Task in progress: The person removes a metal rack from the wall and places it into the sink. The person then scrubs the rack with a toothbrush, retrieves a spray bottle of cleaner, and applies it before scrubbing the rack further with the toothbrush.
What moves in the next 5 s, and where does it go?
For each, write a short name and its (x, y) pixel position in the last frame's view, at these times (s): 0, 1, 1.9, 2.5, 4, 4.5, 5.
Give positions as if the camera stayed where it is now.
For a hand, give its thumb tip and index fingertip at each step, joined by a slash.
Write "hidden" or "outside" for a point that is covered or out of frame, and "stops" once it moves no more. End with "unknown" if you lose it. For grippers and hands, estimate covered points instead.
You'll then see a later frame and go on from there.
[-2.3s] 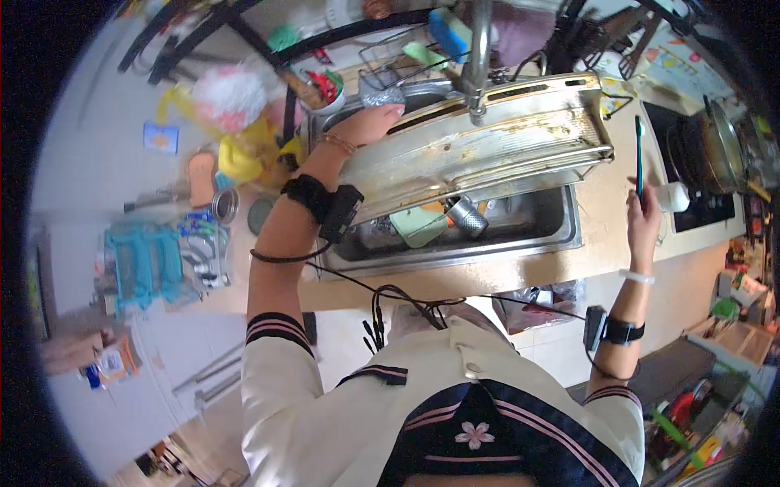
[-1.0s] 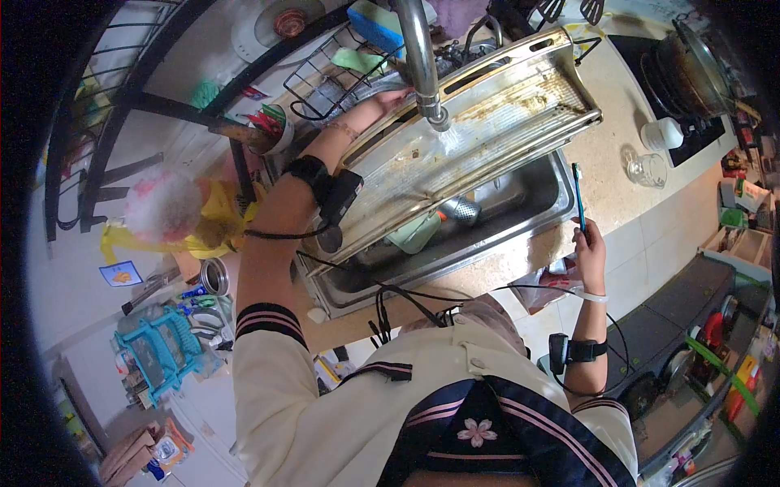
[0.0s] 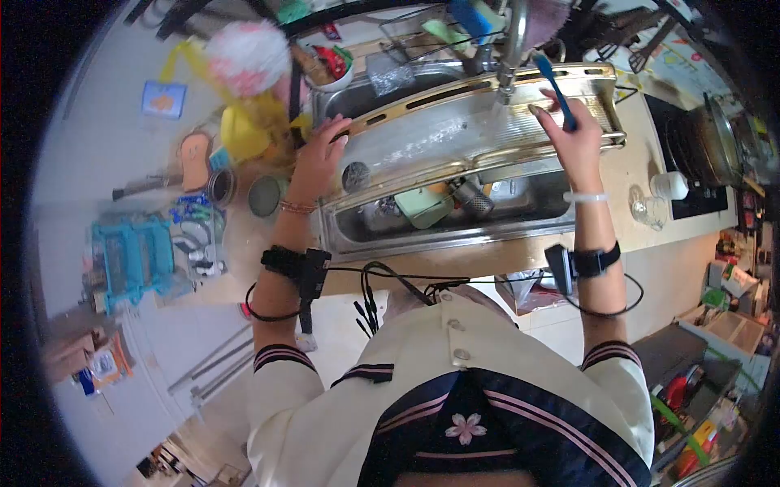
long metal rack with gold rails: (463, 131) (444, 135) (445, 138) (453, 135) (484, 137) stops
blue toothbrush: (557, 91) (486, 66) (496, 78) (561, 127) (594, 145) (611, 144) (595, 151)
left hand: (342, 138)/(346, 121) (366, 201)/(368, 179) (381, 200)/(382, 179) (375, 226)/(373, 212) (411, 179)/(425, 165) stops
right hand: (537, 112)/(552, 98) (500, 96)/(510, 84) (517, 99)/(524, 84) (569, 136)/(573, 116) (605, 172)/(607, 176) (608, 165)/(610, 184) (604, 164)/(603, 186)

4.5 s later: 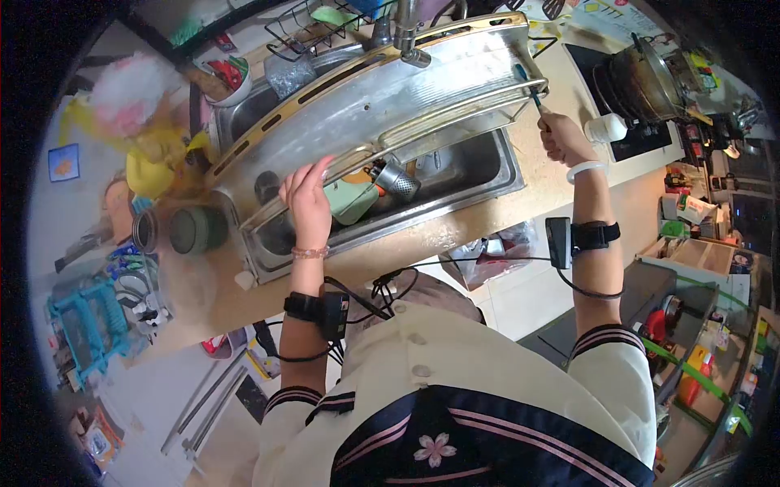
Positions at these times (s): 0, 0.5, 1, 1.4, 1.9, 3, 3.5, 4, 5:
blue toothbrush: (533, 93) (516, 103) (547, 102) (477, 132) (529, 113) (467, 128) (501, 107) (495, 114) (469, 117)
right hand: (532, 115)/(538, 135) (528, 115)/(531, 139) (555, 115)/(561, 142) (486, 136)/(501, 163) (535, 129)/(533, 147) (491, 147)/(489, 152) (522, 95)/(535, 96) (524, 114)/(528, 112) (487, 137)/(491, 145)

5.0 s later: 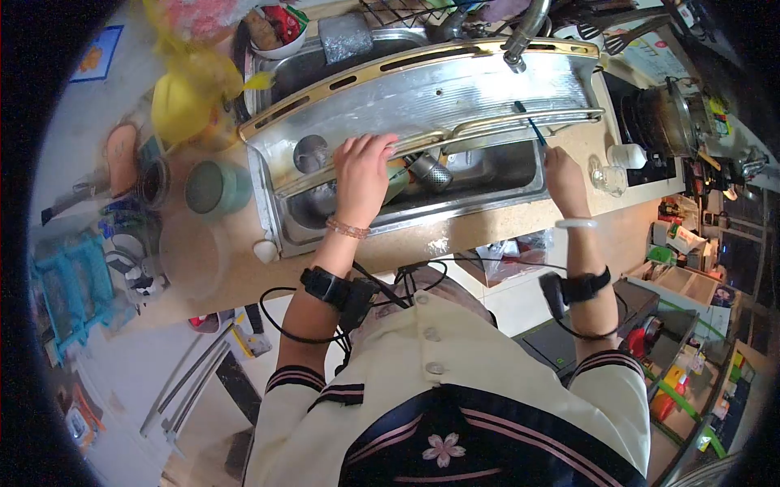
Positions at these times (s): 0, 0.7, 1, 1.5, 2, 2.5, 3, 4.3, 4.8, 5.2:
blue toothbrush: (534, 127) (534, 119) (535, 121) (522, 118) (532, 118) (578, 163) (604, 165) (479, 83) (479, 88) (482, 91)
left hand: (392, 150)/(394, 139) (388, 149)/(394, 140) (390, 149)/(391, 140) (390, 151)/(396, 142) (385, 151)/(389, 143) (451, 70)/(446, 49) (515, 66)/(514, 58) (274, 177)/(267, 161) (341, 166)/(345, 151) (340, 164)/(349, 155)
right hand: (548, 149)/(548, 156) (535, 143)/(536, 150) (542, 140)/(540, 165) (526, 136)/(527, 152) (536, 136)/(534, 136) (587, 180)/(581, 208) (603, 190)/(600, 192) (502, 93)/(511, 83) (498, 93)/(513, 96) (498, 77)/(514, 96)

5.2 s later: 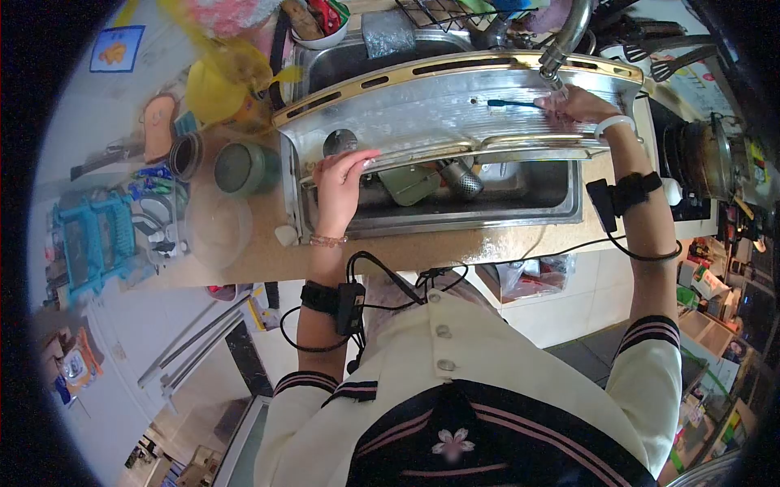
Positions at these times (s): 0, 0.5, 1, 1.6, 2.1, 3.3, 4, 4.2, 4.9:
blue toothbrush: (518, 105) (582, 118) (644, 176) (575, 218) (552, 214) (549, 237) (442, 244) (423, 259) (313, 251)
left hand: (365, 162)/(375, 155) (302, 185)/(299, 164) (464, 53)/(470, 43) (483, 48)/(472, 59) (507, 47)/(496, 62) (491, 51)/(488, 56) (293, 247)/(276, 227) (294, 242)/(284, 224) (278, 210)/(293, 205)
right hand: (535, 92)/(551, 113) (598, 131)/(609, 133) (651, 204)/(658, 193) (578, 237)/(578, 233) (558, 233)/(558, 229) (555, 255)/(556, 261) (465, 258)/(467, 247) (444, 272)/(449, 263) (326, 277)/(342, 281)

